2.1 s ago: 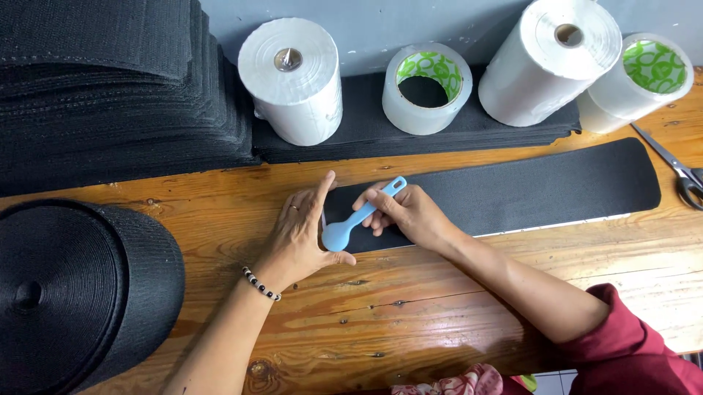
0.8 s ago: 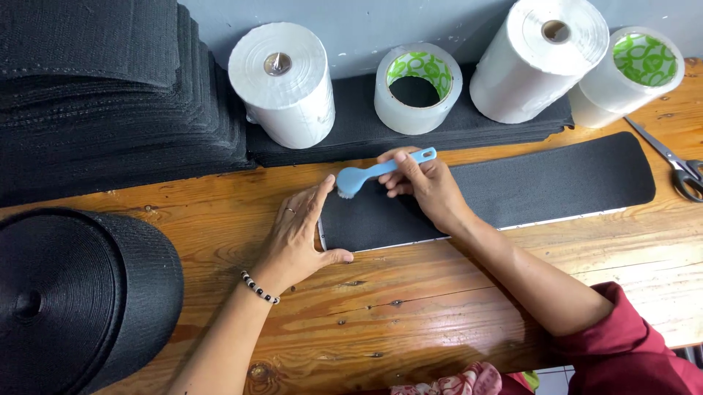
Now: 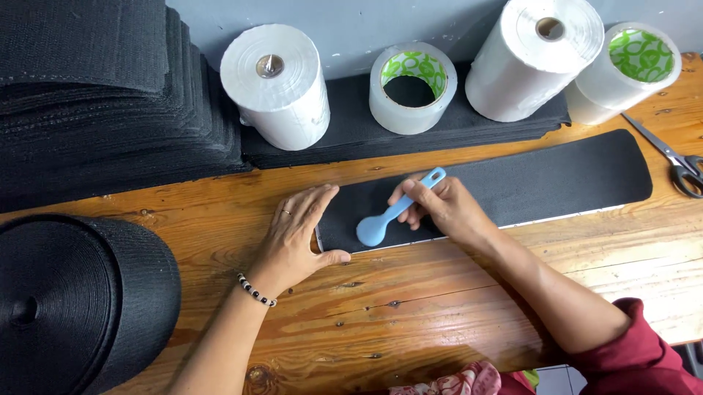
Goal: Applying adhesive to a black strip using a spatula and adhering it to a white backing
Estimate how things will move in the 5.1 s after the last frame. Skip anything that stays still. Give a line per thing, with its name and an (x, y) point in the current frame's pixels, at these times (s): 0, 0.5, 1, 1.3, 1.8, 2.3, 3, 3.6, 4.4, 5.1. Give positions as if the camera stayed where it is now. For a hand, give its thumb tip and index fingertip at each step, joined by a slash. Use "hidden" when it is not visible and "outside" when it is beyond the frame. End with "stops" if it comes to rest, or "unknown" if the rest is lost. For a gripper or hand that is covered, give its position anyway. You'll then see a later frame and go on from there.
light blue plastic brush: (395, 210) (398, 215) (391, 208) (418, 170) (412, 169) (419, 171) (412, 176) (415, 181) (425, 215) (427, 186)
black strip with white backing: (489, 193) (489, 193) (488, 194) (486, 195) (453, 197) (445, 206) (436, 213) (432, 218) (427, 217) (409, 223)
left hand: (353, 259)/(338, 185) (351, 255)/(348, 204) (352, 257)/(347, 206) (347, 256)/(345, 207) (318, 255)/(318, 206) (309, 256)/(309, 208) (335, 266)/(320, 191) (385, 262)/(363, 190) (378, 260)/(367, 190) (384, 255)/(375, 196)
right hand: (405, 181)/(393, 197) (406, 189)/(394, 206) (402, 183)/(389, 197) (439, 151)/(419, 161) (433, 152)/(413, 160) (438, 152)/(418, 163) (429, 159)/(409, 171) (430, 162)/(414, 174) (422, 187)/(417, 207) (436, 162)/(424, 178)

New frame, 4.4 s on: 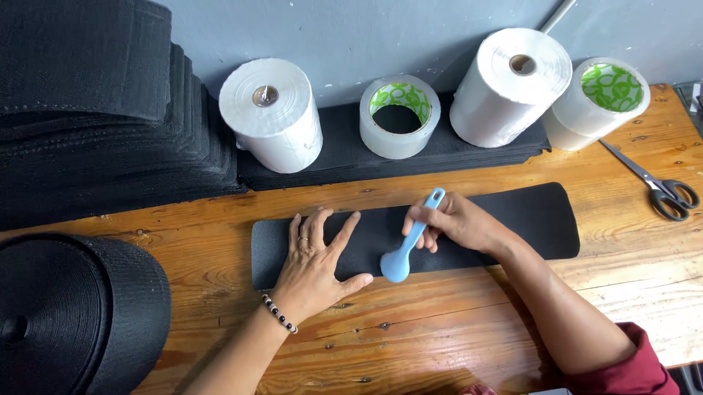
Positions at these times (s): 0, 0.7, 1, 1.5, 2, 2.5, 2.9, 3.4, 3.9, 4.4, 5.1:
light blue plastic brush: (413, 237) (415, 210) (421, 197) (446, 196) (453, 191) (444, 205) (447, 199) (444, 194) (450, 200) (450, 205) (458, 194)
black strip with white backing: (415, 239) (397, 245) (396, 241) (389, 238) (381, 239) (376, 241) (370, 243) (368, 244) (367, 244) (358, 245) (349, 246)
left hand: (368, 281)/(358, 213) (374, 277)/(365, 219) (373, 277)/(370, 222) (368, 278)/(366, 222) (366, 277)/(369, 227) (374, 276)/(378, 230) (377, 277)/(383, 234) (376, 276)/(383, 236) (374, 275)/(381, 235) (372, 278)/(372, 235) (375, 276)/(374, 234)
right hand: (410, 210)/(405, 230) (423, 186)/(412, 202) (435, 175)/(419, 190) (463, 178)/(445, 191) (474, 173)/(455, 183) (457, 185)/(441, 200) (463, 179)/(446, 190) (463, 176)/(444, 187) (466, 177)/(448, 190) (465, 181)/(450, 195) (478, 173)/(458, 186)

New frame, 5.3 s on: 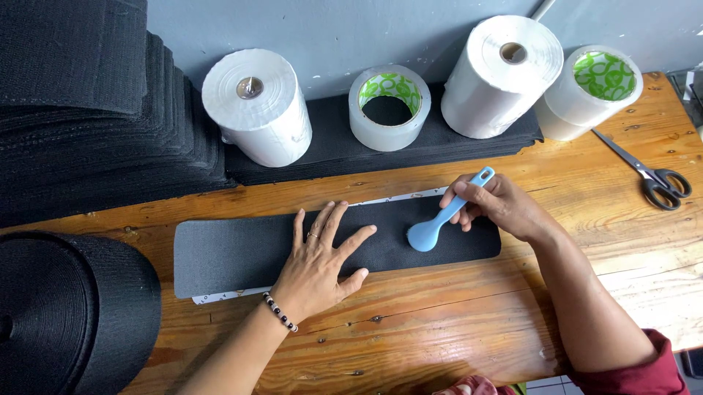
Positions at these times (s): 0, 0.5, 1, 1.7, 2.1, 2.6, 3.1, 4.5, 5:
light blue plastic brush: (447, 213) (453, 200) (465, 173) (482, 210) (490, 167) (505, 164) (510, 162) (514, 195) (509, 182)
right hand: (454, 183)/(444, 203) (466, 174)/(451, 193) (485, 153)/(465, 167) (488, 181)/(477, 205) (513, 143)/(492, 165) (530, 136)/(509, 156) (534, 136)/(513, 155) (520, 160)/(516, 186) (481, 191)/(486, 201)

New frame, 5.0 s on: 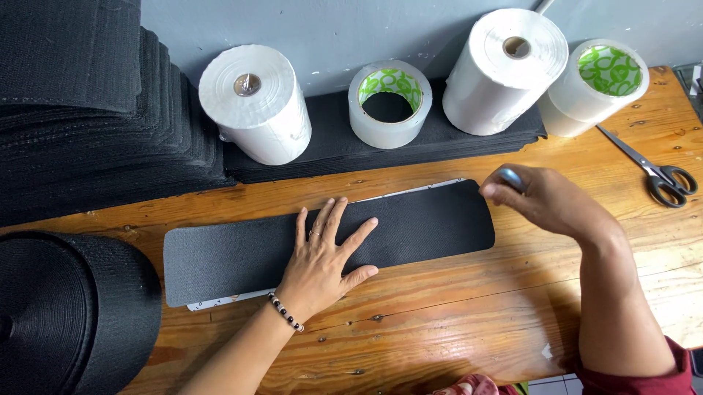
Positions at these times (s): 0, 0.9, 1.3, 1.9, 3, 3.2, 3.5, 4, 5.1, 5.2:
light blue plastic brush: (512, 179) (493, 175) (490, 178) (488, 179) (490, 159) (487, 206) (494, 165) (507, 169) (507, 177) (508, 162)
left hand: (376, 269)/(376, 220) (374, 268)/(372, 219) (372, 268)/(379, 220) (414, 276)/(420, 224) (413, 260)/(420, 221) (413, 260)/(420, 221) (413, 263)/(420, 219) stops
right hand: (484, 188)/(489, 198) (471, 194)/(471, 179) (470, 203)/(470, 183) (466, 204)/(467, 185) (527, 133)/(505, 150) (498, 164)/(488, 190) (528, 135)/(508, 154) (540, 136)/(519, 162) (536, 142)/(518, 166) (544, 130)/(522, 151)

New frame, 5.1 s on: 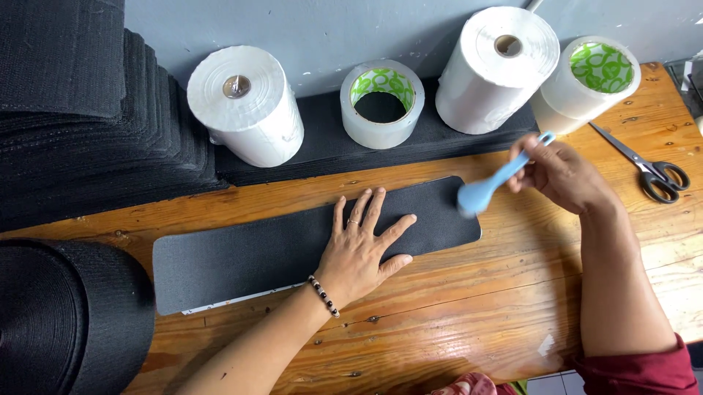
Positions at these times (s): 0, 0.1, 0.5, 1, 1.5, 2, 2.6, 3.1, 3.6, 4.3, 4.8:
light blue plastic brush: (502, 176) (503, 160) (502, 176) (499, 173) (498, 184) (500, 196) (497, 189) (486, 205) (484, 210) (496, 181) (487, 195)
black strip with white backing: (317, 241) (318, 242) (318, 243) (317, 241) (318, 241) (318, 242) (318, 242) (317, 242) (333, 243) (339, 245) (343, 242)
right hand: (530, 140)/(512, 164) (538, 128)/(516, 149) (529, 140)/(512, 163) (527, 140)/(511, 163) (520, 149)/(508, 168) (512, 160)/(505, 179) (514, 153)/(503, 174) (496, 173)/(489, 195) (493, 177)/(488, 201) (518, 146)/(506, 170) (499, 161)/(491, 185)

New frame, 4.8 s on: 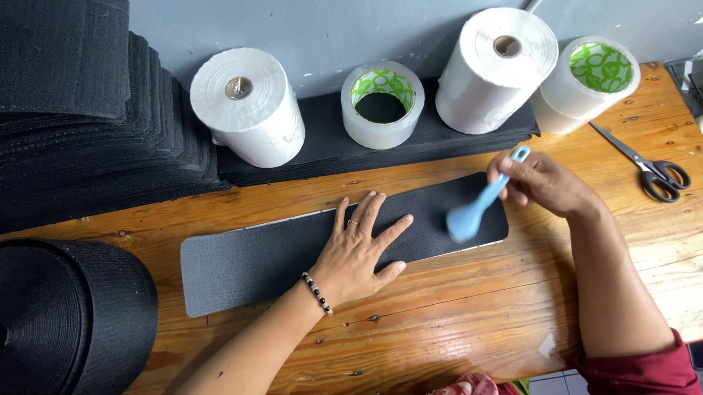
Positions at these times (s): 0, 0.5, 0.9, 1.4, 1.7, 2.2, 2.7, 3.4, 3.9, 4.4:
light blue plastic brush: (488, 195) (486, 192) (486, 209) (483, 212) (479, 179) (477, 198) (473, 207) (466, 205) (464, 205) (460, 172)
black strip with white backing: (345, 242) (348, 242) (351, 240) (354, 238) (356, 240) (358, 240) (359, 240) (360, 238) (363, 237) (367, 236)
right hand: (499, 162)/(492, 186) (501, 163)/(492, 181) (494, 181)/(489, 205) (490, 185)/(484, 209) (503, 158)/(486, 172) (493, 165)/(479, 187) (485, 169)/(473, 195) (477, 166)/(463, 190) (475, 164)/(461, 190) (493, 144)/(469, 155)

